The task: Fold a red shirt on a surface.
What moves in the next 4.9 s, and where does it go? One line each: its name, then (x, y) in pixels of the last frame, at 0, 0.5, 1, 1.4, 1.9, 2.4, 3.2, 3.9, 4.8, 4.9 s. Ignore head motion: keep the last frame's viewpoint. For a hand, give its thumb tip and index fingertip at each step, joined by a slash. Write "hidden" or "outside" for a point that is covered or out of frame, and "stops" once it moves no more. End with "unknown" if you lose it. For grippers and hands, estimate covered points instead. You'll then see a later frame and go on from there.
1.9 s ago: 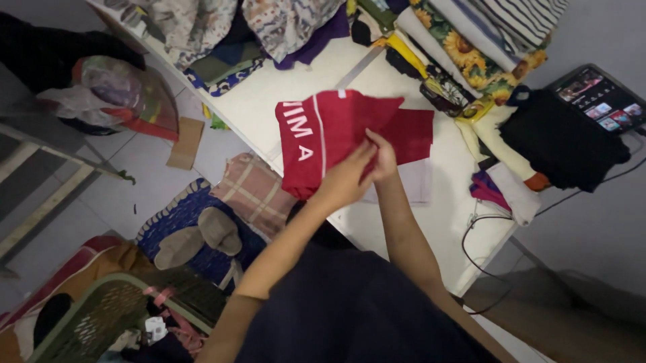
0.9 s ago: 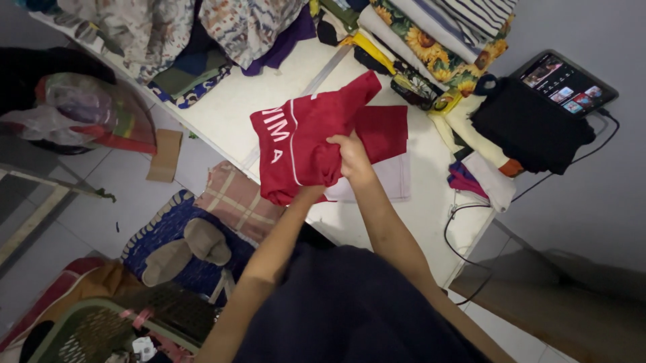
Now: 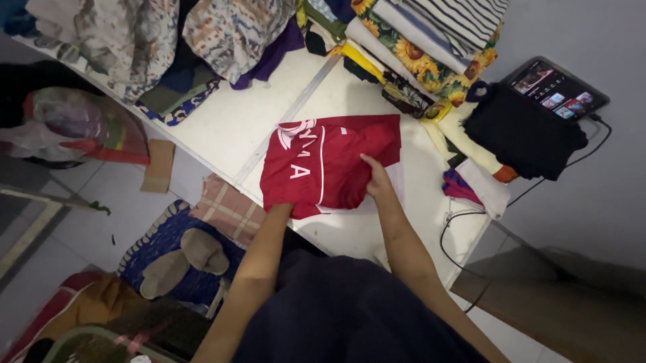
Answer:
red shirt with white lettering: (331, 163) (326, 164) (326, 164) (327, 164) (324, 167) stops
left hand: (243, 144)/(230, 116) (222, 168)/(206, 141) (308, 146)/(290, 123) (304, 152)/(286, 134) (302, 156)/(279, 133) (291, 163)/(280, 150) (281, 150)/(280, 139) (282, 148)/(268, 137) (282, 161)/(285, 141) (280, 164)/(272, 152)
right hand: (361, 154)/(356, 150) (363, 154)/(371, 139) (363, 156)/(375, 145) (350, 152)/(366, 130) (323, 163)/(338, 132) (319, 163)/(337, 131) (335, 159)/(337, 137) (332, 162)/(342, 139) stops

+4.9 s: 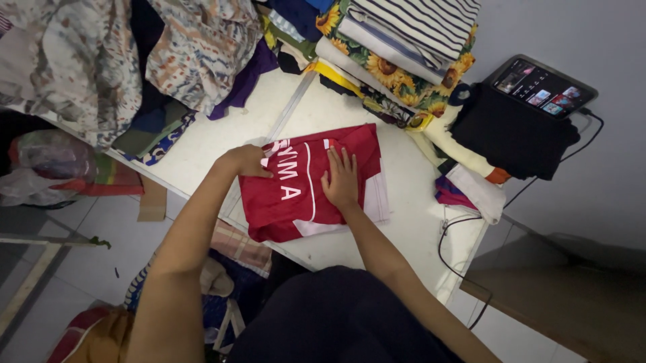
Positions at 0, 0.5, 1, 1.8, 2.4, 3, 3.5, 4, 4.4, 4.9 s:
red shirt with white lettering: (313, 182) (310, 181) (311, 181) (310, 181) (310, 180) (304, 172) stops
left hand: (270, 179)/(262, 167) (259, 165)/(258, 156) (259, 156)/(252, 153) (253, 153)/(238, 146) (256, 151)/(243, 142) (290, 182)/(282, 155) (297, 192)/(282, 162) (307, 201)/(297, 169) (287, 192)/(270, 164) (278, 185)/(262, 163)
right hand: (325, 172)/(330, 149) (325, 172)/(328, 149) (325, 172)/(328, 149) (326, 172)/(329, 149) (326, 171)/(330, 148) (326, 172)/(329, 148) (323, 169)/(327, 142) (307, 193)/(306, 167) (335, 182)/(339, 158) (343, 178)/(349, 155)

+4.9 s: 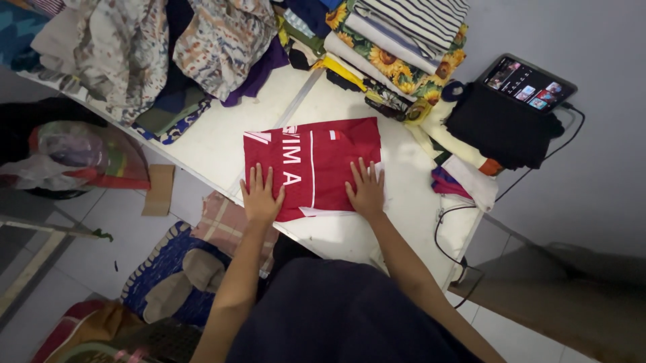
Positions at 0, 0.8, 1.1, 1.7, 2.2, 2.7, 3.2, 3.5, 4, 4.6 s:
red shirt with white lettering: (313, 169) (313, 169) (313, 169) (313, 169) (313, 169) (310, 179) (316, 175) (305, 171) (311, 175) (327, 180)
left hand: (284, 186)/(269, 165) (284, 185)/(269, 165) (283, 185)/(269, 164) (292, 169)/(278, 143) (286, 179)/(273, 152) (268, 192)/(239, 178) (273, 184)/(268, 172) (310, 173)/(302, 149) (343, 238)/(344, 230) (339, 216)/(335, 201)
right hand: (346, 183)/(353, 160) (346, 182)/(352, 160) (346, 182)/(352, 160) (297, 157)/(301, 133) (326, 152)/(332, 131) (326, 193)/(329, 172) (290, 176)/(299, 156) (313, 166)/(299, 154) (335, 161)/(321, 161) (350, 202)/(348, 185)

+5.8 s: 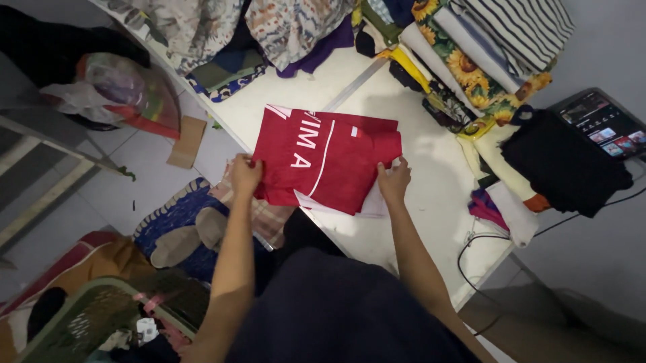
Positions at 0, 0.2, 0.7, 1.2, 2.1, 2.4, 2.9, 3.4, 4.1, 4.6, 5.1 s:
red shirt with white lettering: (326, 158) (325, 157) (341, 153) (351, 150) (358, 146) (362, 144) (356, 142) stops
left hand: (264, 160)/(252, 157) (300, 156)/(291, 135) (350, 158)/(342, 127) (363, 163)/(371, 145) (367, 179)/(370, 155) (373, 182)/(375, 160) (341, 125)/(339, 124) (344, 108)/(348, 123) (343, 112)/(334, 95) (358, 134)/(358, 114) (355, 134)/(358, 112)
right hand: (378, 164)/(401, 155) (367, 156)/(391, 158) (392, 144)/(402, 132) (344, 148)/(351, 126) (353, 137)/(359, 120) (357, 135)/(358, 120) (350, 139)/(359, 120) (339, 142)/(337, 132) (353, 133)/(369, 105) (353, 137)/(368, 108) (342, 172)/(357, 140)

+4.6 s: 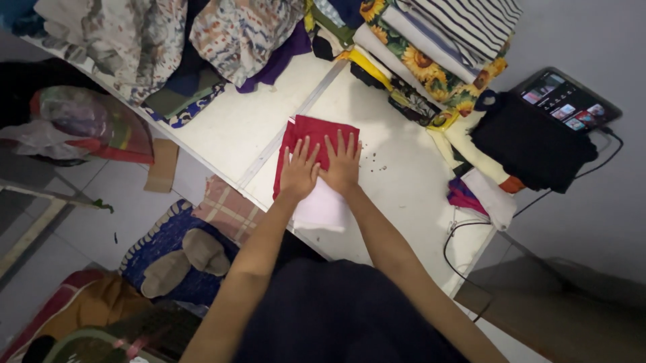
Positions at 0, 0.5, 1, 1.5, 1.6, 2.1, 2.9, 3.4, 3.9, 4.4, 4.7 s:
red shirt with white lettering: (319, 170) (319, 170) (319, 170) (312, 176) (311, 175) (315, 172) (323, 131) (351, 147) (380, 177) (373, 186) (369, 182)
left hand: (320, 164)/(318, 143) (317, 163)/(318, 140) (332, 177)/(324, 159) (326, 164)/(316, 155) (320, 158)/(312, 151) (284, 157)/(300, 141) (277, 139)/(316, 120) (267, 134)/(319, 121) (333, 170)/(340, 163) (335, 178)/(337, 161) (356, 188)/(358, 170)
right hand: (316, 167)/(327, 136) (307, 207)/(319, 173) (341, 171)/(347, 156) (330, 162)/(333, 152) (324, 162)/(332, 147) (279, 192)/(288, 155) (397, 156)/(360, 140) (404, 169)/(402, 146) (418, 181)/(416, 167) (418, 191)/(425, 186) (409, 196)/(411, 199)

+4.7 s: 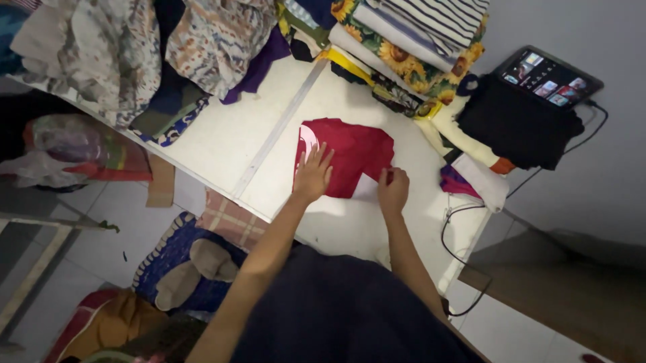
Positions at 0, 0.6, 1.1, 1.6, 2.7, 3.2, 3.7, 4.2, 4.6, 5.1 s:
red shirt with white lettering: (344, 159) (337, 152) (337, 151) (340, 151) (336, 156) (331, 161) (334, 157) stops
left hand: (332, 167)/(332, 149) (333, 165)/(322, 144) (331, 165)/(320, 141) (312, 129)/(304, 112) (301, 126)/(300, 128) (295, 131)/(286, 134) (327, 154)/(320, 136) (331, 167)/(324, 143) stops
right hand: (384, 168)/(388, 171) (383, 154)/(385, 160) (389, 142)/(388, 147) (362, 116)/(367, 112) (353, 116)/(354, 113) (358, 119)/(363, 115) (376, 142)/(383, 141) (380, 150)/(384, 155) (325, 156)/(327, 135) (334, 144)/(339, 123)

